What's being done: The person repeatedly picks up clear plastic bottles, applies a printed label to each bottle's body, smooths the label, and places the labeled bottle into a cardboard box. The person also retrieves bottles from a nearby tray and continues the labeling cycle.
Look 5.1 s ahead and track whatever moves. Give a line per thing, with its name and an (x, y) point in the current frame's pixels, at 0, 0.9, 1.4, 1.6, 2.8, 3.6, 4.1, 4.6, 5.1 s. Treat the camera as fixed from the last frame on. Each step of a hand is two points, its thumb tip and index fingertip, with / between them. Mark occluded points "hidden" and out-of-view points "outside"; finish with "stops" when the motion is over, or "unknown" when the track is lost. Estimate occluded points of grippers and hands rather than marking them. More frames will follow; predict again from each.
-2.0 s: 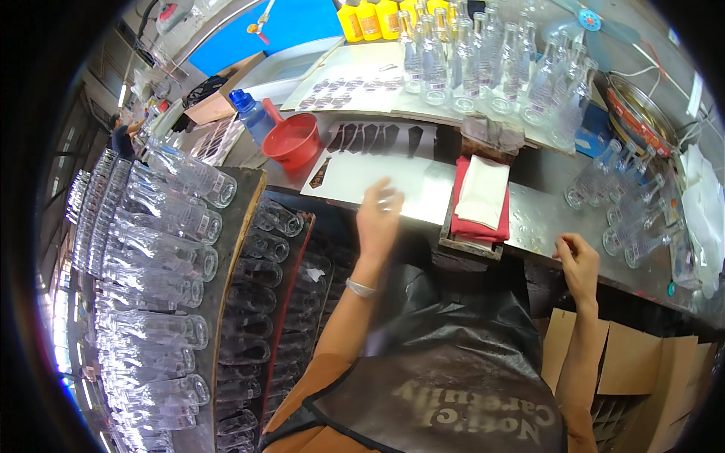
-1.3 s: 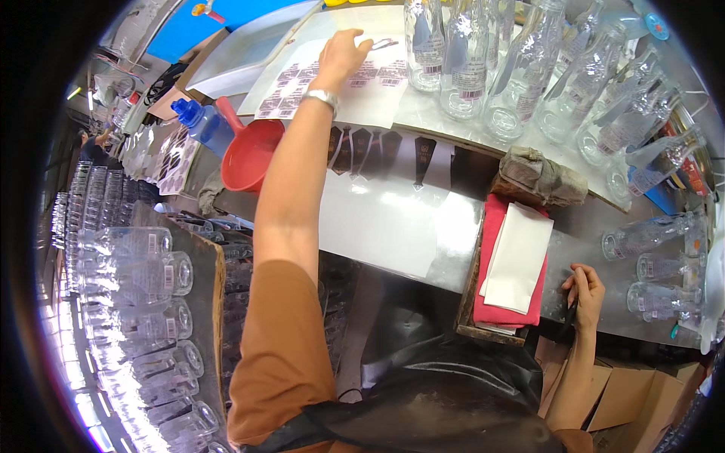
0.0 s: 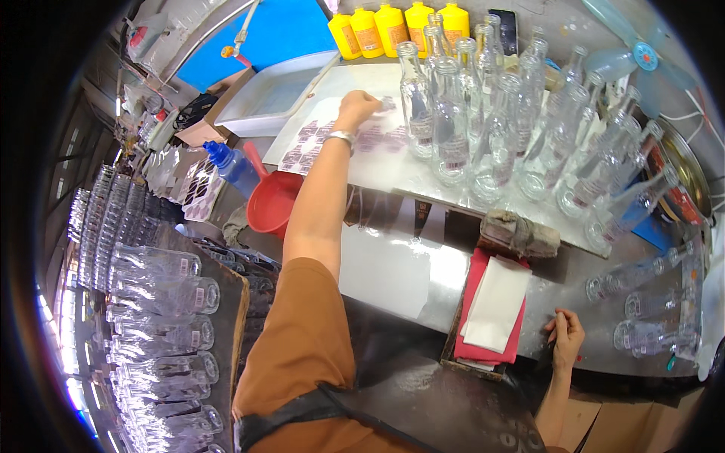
clear barcode label: (386, 104) (447, 305) (446, 325) (449, 328) (416, 314) (424, 309) (414, 296) (405, 285) (420, 309)
black squeegee card: (548, 351) (478, 344) (476, 363) (472, 359) (450, 355) (449, 350) (452, 359) (512, 417) outside
left hand: (382, 106)/(373, 106) (446, 296)/(448, 268) (433, 296)/(441, 290) (435, 297)/(445, 290) (416, 279)/(425, 282) (417, 289)/(423, 262) (408, 275)/(416, 251) (401, 273)/(401, 256) (393, 248)/(396, 222)
right hand: (560, 314)/(556, 311) (453, 292)/(452, 291) (459, 305)/(455, 298) (458, 304)/(456, 303) (434, 307)/(436, 306) (438, 303)/(439, 295) (443, 312)/(448, 288) (523, 368)/(524, 350) outside/(603, 451)

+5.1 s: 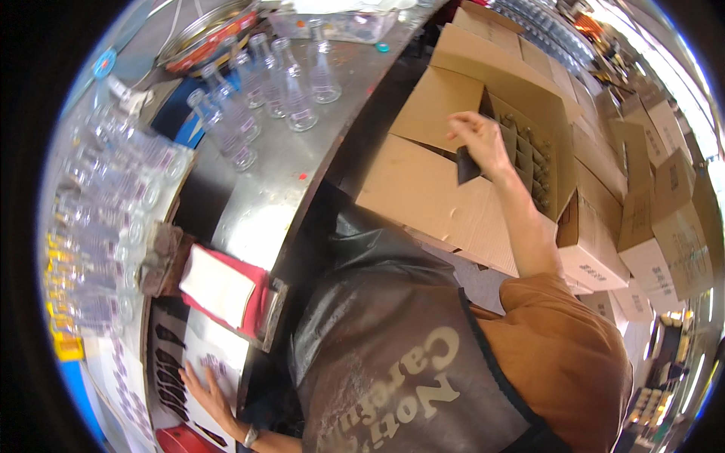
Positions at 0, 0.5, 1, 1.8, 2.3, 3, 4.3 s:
clear bottle: hidden (517, 128) (513, 132) (522, 139) (539, 86) (375, 133) (216, 290)
clear bottle: hidden (500, 120) (500, 120) (500, 120) (497, 122) (494, 123) (270, 143)
black squeegee card: (467, 165) (503, 164) (499, 154) (508, 155) (537, 113) (488, 142) hidden
left hand: (204, 369)/(184, 361) (142, 313)/(128, 299) (216, 196)/(210, 174) (345, 143)/(352, 127) (424, 136)/(426, 105) (397, 167)/(362, 130) (198, 283)/(188, 281)
right hand: (453, 127)/(449, 123) (513, 146)/(523, 142) (511, 138)/(518, 137) (517, 137)/(520, 137) (548, 90)/(553, 90) (489, 122)/(499, 118) (249, 120)/(248, 98)

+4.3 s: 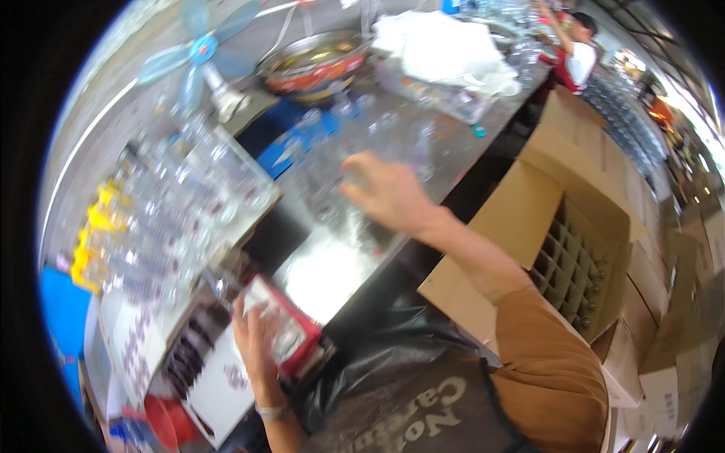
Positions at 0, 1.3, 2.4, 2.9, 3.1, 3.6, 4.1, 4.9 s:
black tie-shaped label: (202, 420) (202, 420) (194, 421) (205, 424) (206, 425) (210, 427) (214, 429) (223, 365)
clear bottle: (266, 319) (254, 311) (253, 305) (253, 305) (253, 305) (253, 305) (250, 307) (234, 310)
black squeegee card: hidden (330, 339) (360, 303) (359, 307) (357, 310) (333, 313) (333, 327) (327, 303)
left hand: (253, 310)/(241, 298) (277, 343)/(244, 324) (224, 416)/(206, 424) (239, 425)/(219, 427) (239, 432)/(219, 425) (234, 436)/(224, 431) (234, 430)/(213, 425) (245, 333)/(216, 307)
right hand: (346, 191)/(350, 167) (286, 318)/(276, 300) (319, 277)/(314, 275) (319, 279)/(315, 278) (319, 282)/(315, 281) (293, 300)/(286, 287) (288, 314)/(275, 290) (281, 278)/(274, 269)

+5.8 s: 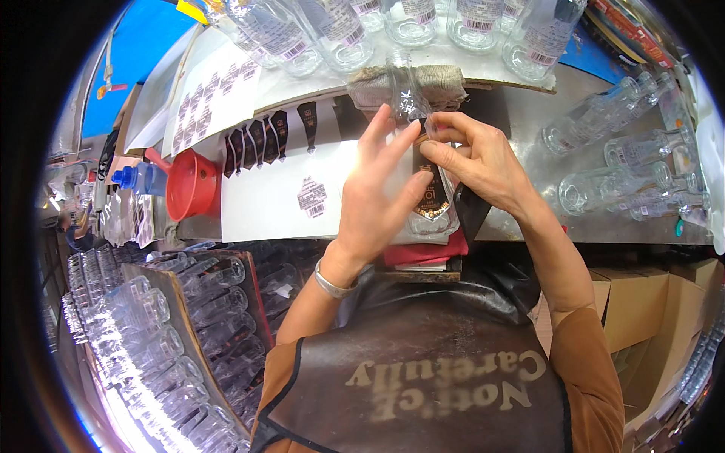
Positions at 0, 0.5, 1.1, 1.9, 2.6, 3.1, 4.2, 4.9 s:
black tie-shaped label: (429, 179) (430, 181) (418, 166) (422, 167) (424, 179) (428, 179) (429, 174) (424, 178)
black squeegee card: (471, 211) (469, 208) (486, 266) (474, 254) (484, 184) (450, 109) (463, 195) (470, 173)
left hand: (423, 174)/(416, 123) (423, 171)/(415, 121) (415, 203)/(389, 140) (416, 191)/(391, 140) (419, 167)/(406, 115) (424, 168)/(405, 114) (390, 158)/(362, 114) (393, 101)/(414, 128)
right hand: (425, 147)/(432, 125) (425, 143)/(430, 123) (447, 201)/(444, 156) (438, 188)/(442, 153) (498, 159)/(485, 152) (455, 104)/(448, 76) (461, 168)/(436, 151) (421, 110)/(421, 136)

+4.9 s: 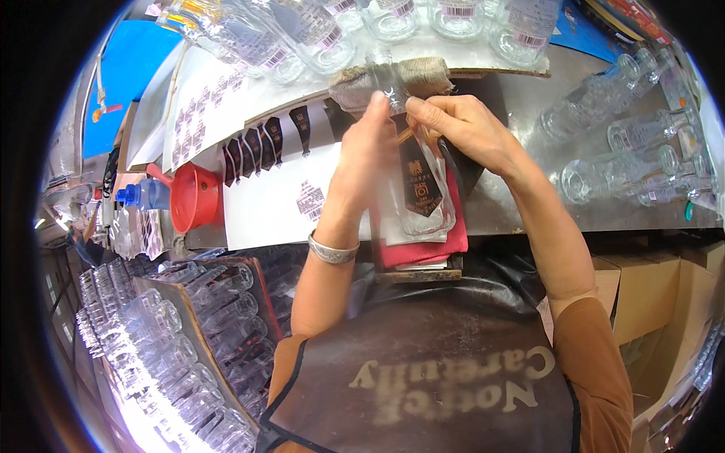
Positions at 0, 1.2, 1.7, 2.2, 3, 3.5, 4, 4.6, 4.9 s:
clear barcode label: (310, 200) (310, 200) (310, 200) (310, 200) (306, 227) (413, 167) (414, 161) stops
black tie-shaped label: (418, 176) (423, 162) (418, 169) (418, 163) (413, 152) (409, 146) (403, 138) stops
clear bottle: (413, 161) (414, 156) (413, 160) (414, 147) (415, 147) (405, 146) stops
black squeegee card: (464, 168) (431, 264) (478, 267) (495, 267) hidden hidden (489, 222) (474, 221) (471, 220)
left hand: (379, 99)/(406, 125) (382, 221)/(347, 159) (435, 228)/(378, 157) (438, 223)/(383, 157) (297, 233)/(303, 227) (409, 201)/(413, 181) (405, 172)/(389, 120) (408, 173)/(391, 124) (406, 173)/(399, 130)
right hand: (407, 107)/(413, 132) (440, 230)/(410, 225) (479, 253)/(455, 238) (458, 202)/(453, 175) (453, 220)/(448, 159) (444, 223)/(442, 161) (452, 158)/(445, 136) (428, 163)/(428, 132) (425, 166)/(426, 133)

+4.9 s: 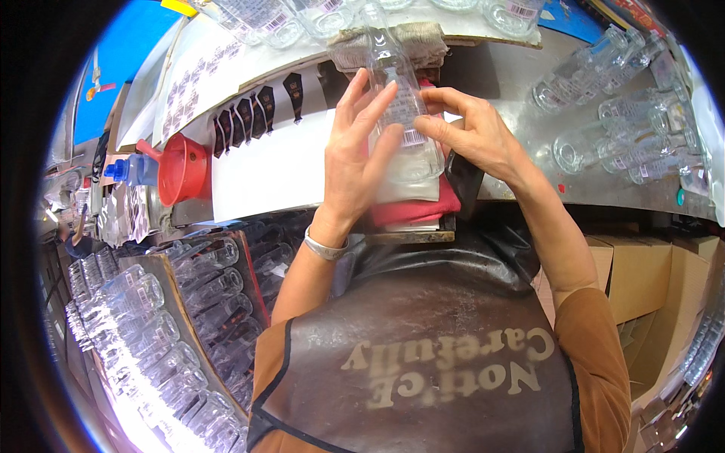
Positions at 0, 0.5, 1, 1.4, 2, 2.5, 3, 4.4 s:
black squeegee card: (464, 181) (489, 124) (436, 85) (383, 60) (434, 84) (443, 180) (443, 29) hidden
left hand: (399, 129)/(394, 86) (401, 129)/(395, 87) (401, 129)/(382, 79) (428, 188)/(351, 103) (421, 190)/(357, 108) (412, 189)/(366, 115) (360, 83)/(378, 75) outside
right hand: (418, 124)/(420, 97) (491, 71)/(461, 86) (446, 73)/(431, 44) (397, 71)/(377, 52) (426, 106)/(413, 85) (449, 172)/(436, 147) (450, 12)/(434, 1) (498, 138)/(494, 123)

